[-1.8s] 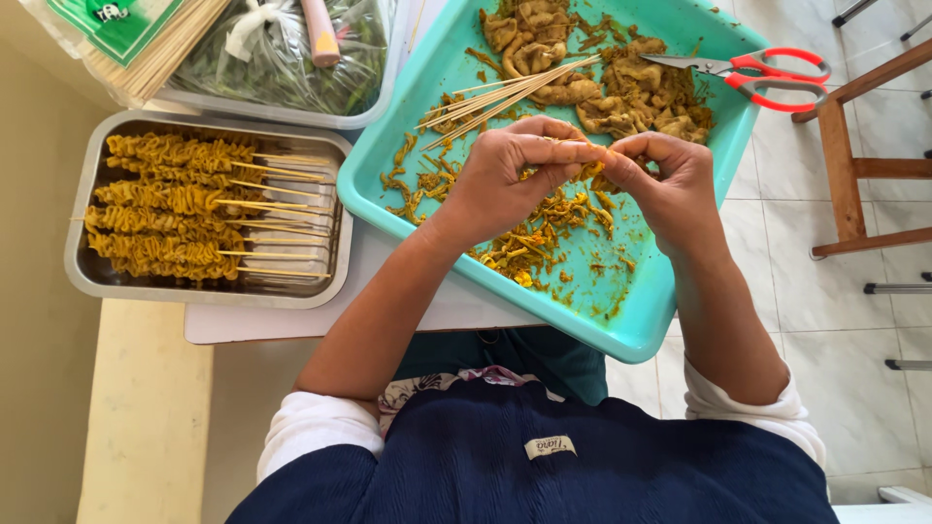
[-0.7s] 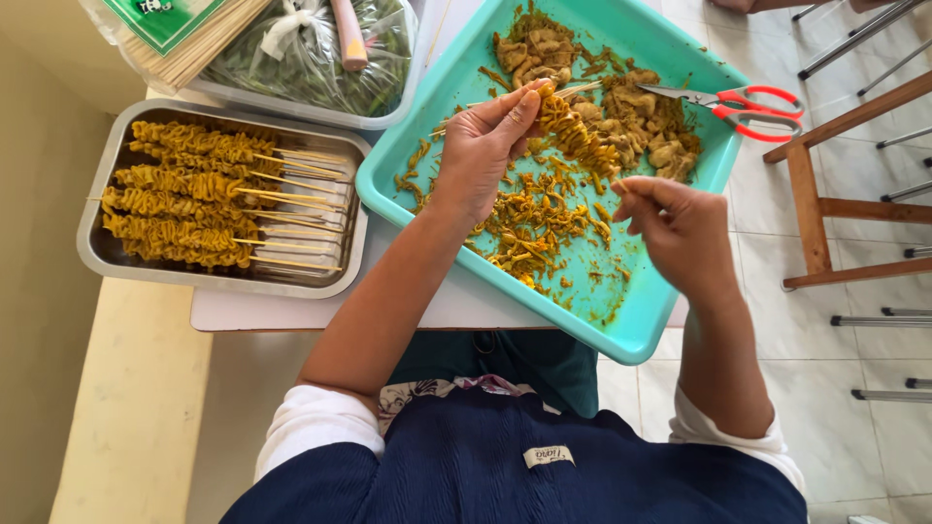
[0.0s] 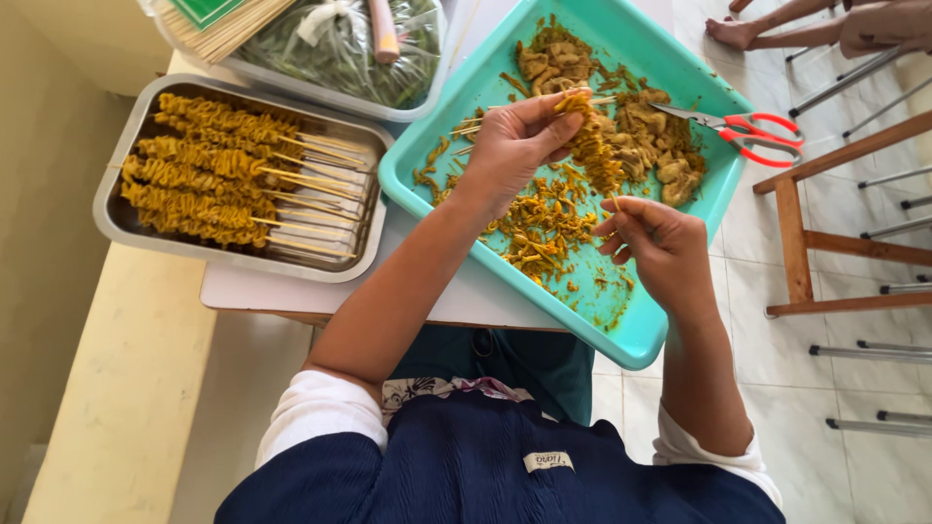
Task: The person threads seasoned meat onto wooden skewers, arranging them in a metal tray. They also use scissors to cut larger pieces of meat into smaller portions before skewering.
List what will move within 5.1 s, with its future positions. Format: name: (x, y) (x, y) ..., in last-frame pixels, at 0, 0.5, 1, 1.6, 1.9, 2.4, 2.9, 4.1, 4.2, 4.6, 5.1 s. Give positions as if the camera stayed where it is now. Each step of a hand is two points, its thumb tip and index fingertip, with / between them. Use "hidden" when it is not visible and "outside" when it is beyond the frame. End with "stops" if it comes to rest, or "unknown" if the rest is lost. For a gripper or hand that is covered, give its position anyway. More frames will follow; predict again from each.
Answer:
wooden skewer threaded with yellow meat: (594, 146) (570, 110) (266, 137) (232, 166) stops
bunch of bare wooden skewers: (469, 130) (469, 130) (469, 130) (469, 130) (469, 130) (469, 130) (469, 130) (560, 84) (577, 74) hidden hidden
clump of seasoned meat pieces: (556, 64) (556, 64) (556, 64) (556, 64) (556, 64) (556, 64) (556, 64) (556, 64) (556, 64) (584, 105) (595, 82)
left hand: (574, 116)/(584, 96) (518, 87)/(530, 38) (485, 73)/(505, 46) (509, 86)/(519, 56) (520, 101)/(509, 67) (505, 99)/(492, 63) (533, 108)/(525, 56) (479, 102)/(477, 84) (495, 96)/(503, 68) (568, 131)/(601, 72) (607, 79)/(620, 44)
right hand: (618, 214)/(607, 203) (632, 169)/(625, 151) (356, 162)/(346, 147) (291, 179)/(284, 127) (621, 66)/(633, 61) (609, 122)/(618, 106) (602, 128)/(610, 112) (598, 133)/(601, 124) (599, 132)/(603, 123) (614, 124)/(617, 117) (616, 120)/(622, 115)

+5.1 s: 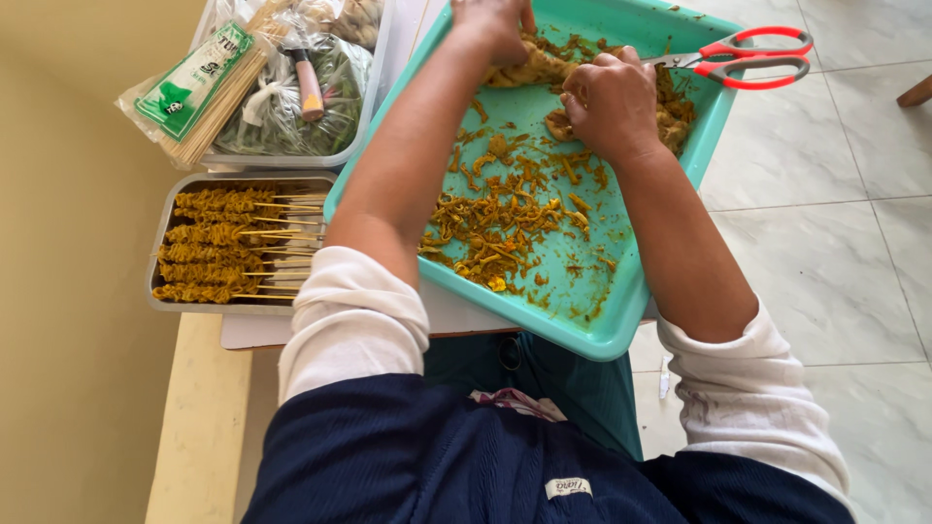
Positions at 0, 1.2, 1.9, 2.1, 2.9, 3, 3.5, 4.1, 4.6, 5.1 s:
large flat piece of seasoned meat: hidden hidden (566, 110) (562, 109) (549, 122) (551, 116) (532, 135) (533, 123) stops
clump of seasoned meat pieces: (532, 65) (540, 97) (614, 113) (618, 93) stops
left hand: (530, 60)/(536, 20) (428, 72)/(427, 63) (551, 116)/(541, 91) (555, 116)/(536, 106) (545, 140)/(535, 126) (547, 148)/(534, 129) (521, 136)/(528, 127) (529, 129)/(538, 117) (533, 150)/(546, 110) (514, 160)/(530, 78)
right hand: (561, 96)/(566, 89) (503, 66)/(508, 58) (589, 105)/(589, 80) (584, 123)/(580, 88) (557, 123)/(544, 117) (549, 124)/(539, 118) (555, 142)/(545, 94) (548, 126)/(542, 98) (567, 113)/(568, 106) (564, 116)/(559, 62)

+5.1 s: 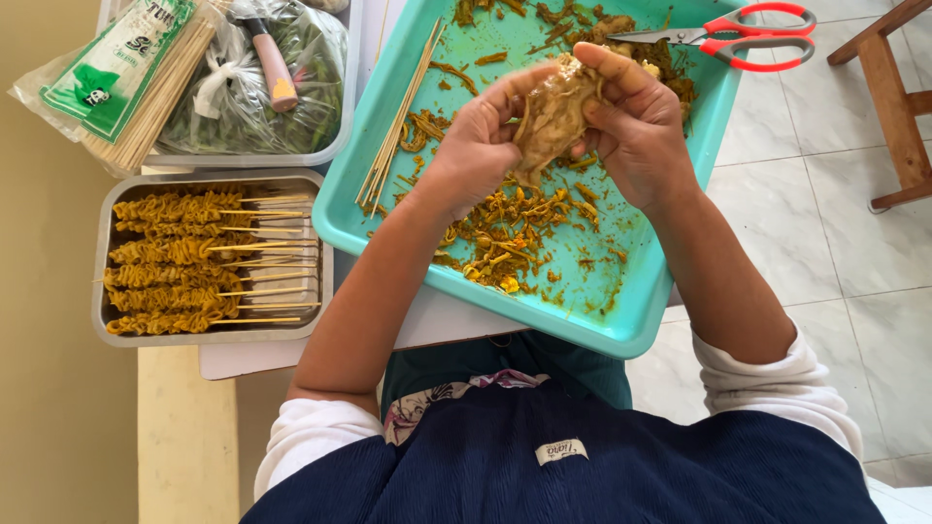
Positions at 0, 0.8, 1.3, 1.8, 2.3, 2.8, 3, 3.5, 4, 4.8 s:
red-handled scissors: (705, 36) (705, 36) (722, 37) (704, 52) (690, 67) (556, 187) (554, 198) (554, 216) (561, 219) (575, 213)
large flat piece of seasoned meat: (553, 116) (547, 116) (532, 118) (521, 116) (481, 125) (459, 82) (479, 104) (495, 132) (525, 142) (481, 121)
left hand: (527, 154)/(544, 62) (532, 120)/(548, 83) (529, 131)/(547, 96) (513, 145)/(514, 120) (466, 147)/(461, 143) (438, 116)/(423, 119) (457, 134)/(428, 130) (452, 153)/(450, 148) (491, 171)/(500, 166) (473, 132)/(506, 82)
right hand: (584, 107)/(579, 45) (568, 125)/(571, 84) (727, 58)/(725, 45) (698, 76)/(741, 28) (685, 111)/(722, 89) (564, 230)/(563, 224) (558, 244)/(563, 235) (555, 257)/(562, 255) (560, 259)/(568, 257) (574, 267)/(598, 244)

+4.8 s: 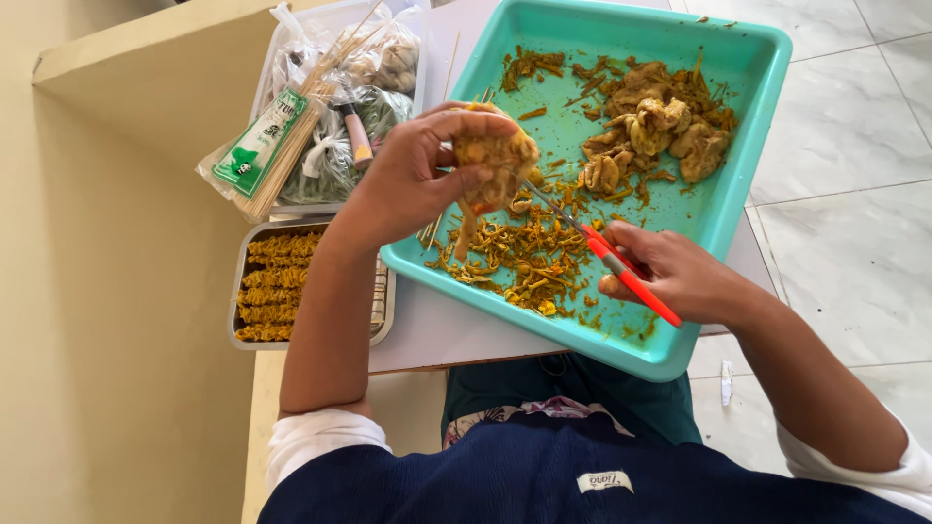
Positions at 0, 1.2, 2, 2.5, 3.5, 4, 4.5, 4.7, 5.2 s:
red-handled scissors: (593, 237) (584, 245) (600, 230) (604, 224) (575, 240) (573, 240) (597, 228) (596, 236) (574, 245)
large flat piece of seasoned meat: (492, 163) (515, 190) (533, 167) (530, 187) (524, 152) (528, 169) (499, 150) (488, 148) (505, 172)
left hand: (486, 173)/(509, 132) (518, 204)/(509, 69) (524, 189)/(532, 181) (518, 177)/(526, 165) (520, 183)/(481, 144) (534, 205)/(494, 197) (493, 173)/(509, 117) (488, 163)/(493, 94) (510, 196)/(531, 120)
right hand: (596, 287)/(624, 267) (595, 289)/(611, 288) (620, 267)/(606, 276) (613, 259)/(608, 274) (581, 284)/(589, 290) (580, 286)/(594, 293) (600, 271)/(608, 279) (597, 283)/(622, 285) (586, 289)/(605, 297)

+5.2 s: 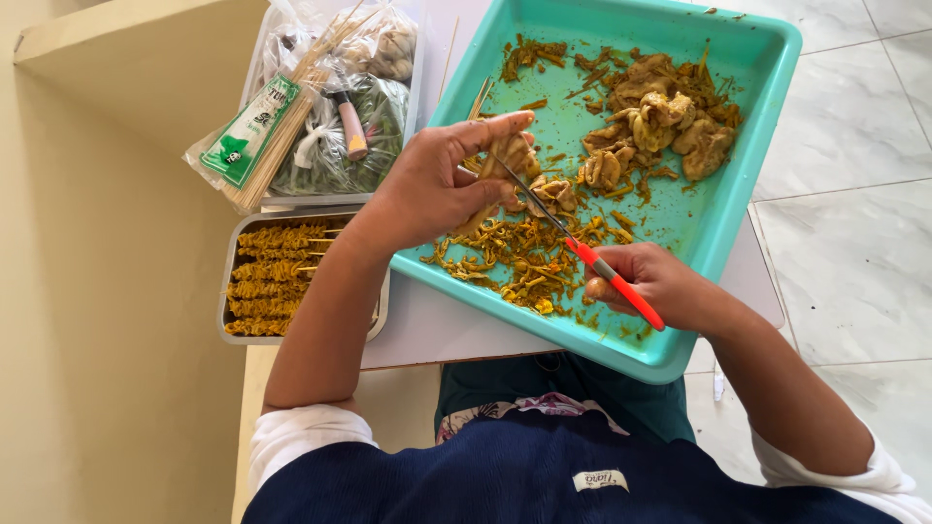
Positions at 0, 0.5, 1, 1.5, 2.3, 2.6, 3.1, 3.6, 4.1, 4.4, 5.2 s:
red-handled scissors: (574, 245) (577, 251) (599, 227) (591, 218) (603, 157) (602, 161) (621, 151) (617, 154) (624, 146) (571, 188) (552, 204)
large flat piece of seasoned meat: (504, 167) (514, 177) (521, 173) (524, 140) (573, 184) (570, 189) (568, 212) (562, 203) (567, 210) (480, 134) (443, 106)
left hand: (508, 193)/(532, 113) (524, 204)/(549, 116) (506, 178)/(517, 140) (510, 171)/(516, 130) (555, 215)/(550, 191) (552, 207)/(547, 199) (555, 217)/(569, 197) (553, 216)/(556, 197) (560, 230)/(571, 211) (495, 158)/(480, 123) (454, 131)/(430, 85)
right hand: (584, 289)/(603, 297) (590, 287)/(601, 294) (606, 258)/(622, 287) (596, 252)/(593, 267) (579, 212)/(585, 210) (584, 218)/(588, 219) (594, 210)/(586, 207) (576, 215)/(577, 202) (590, 200)/(585, 196) (561, 229)/(579, 232) (555, 243)/(566, 247)

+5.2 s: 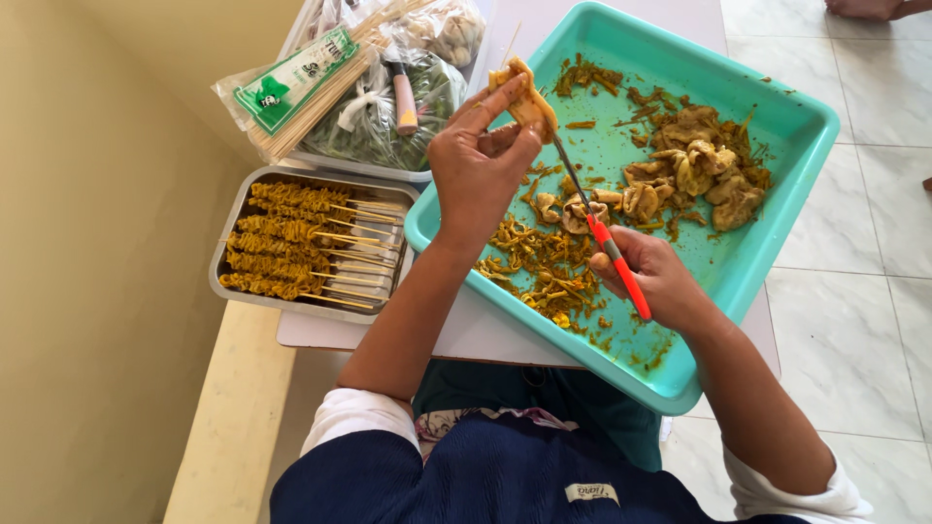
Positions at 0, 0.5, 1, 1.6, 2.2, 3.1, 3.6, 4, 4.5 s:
red-handled scissors: (596, 223) (600, 225) (600, 231) (606, 233) (613, 226) (747, 177) (749, 176) (733, 172) (727, 177)
large flat piece of seasoned meat: (527, 102) (535, 110) (545, 128) (557, 136) (578, 150) hidden hidden hidden hidden
small folded piece of seasoned meat: (644, 198) (644, 198) (644, 198) (644, 198) (644, 198) (644, 198) (643, 191) (641, 177) (669, 204)
left hand: (531, 129)/(520, 77) (537, 141)/(534, 82) (552, 159)/(547, 88) (566, 174)/(543, 79) (586, 179)/(557, 76) (635, 185)/(647, 168) (623, 208)/(628, 189) (632, 172)/(648, 172) (639, 209)/(647, 188)
right hand: (592, 261)/(599, 267) (595, 264)/(605, 269) (603, 270)/(609, 277) (615, 264)/(617, 278) (623, 258)/(616, 270) (746, 199)/(696, 220) (746, 199)/(697, 221) (681, 199)/(673, 204) (667, 205)/(664, 208)

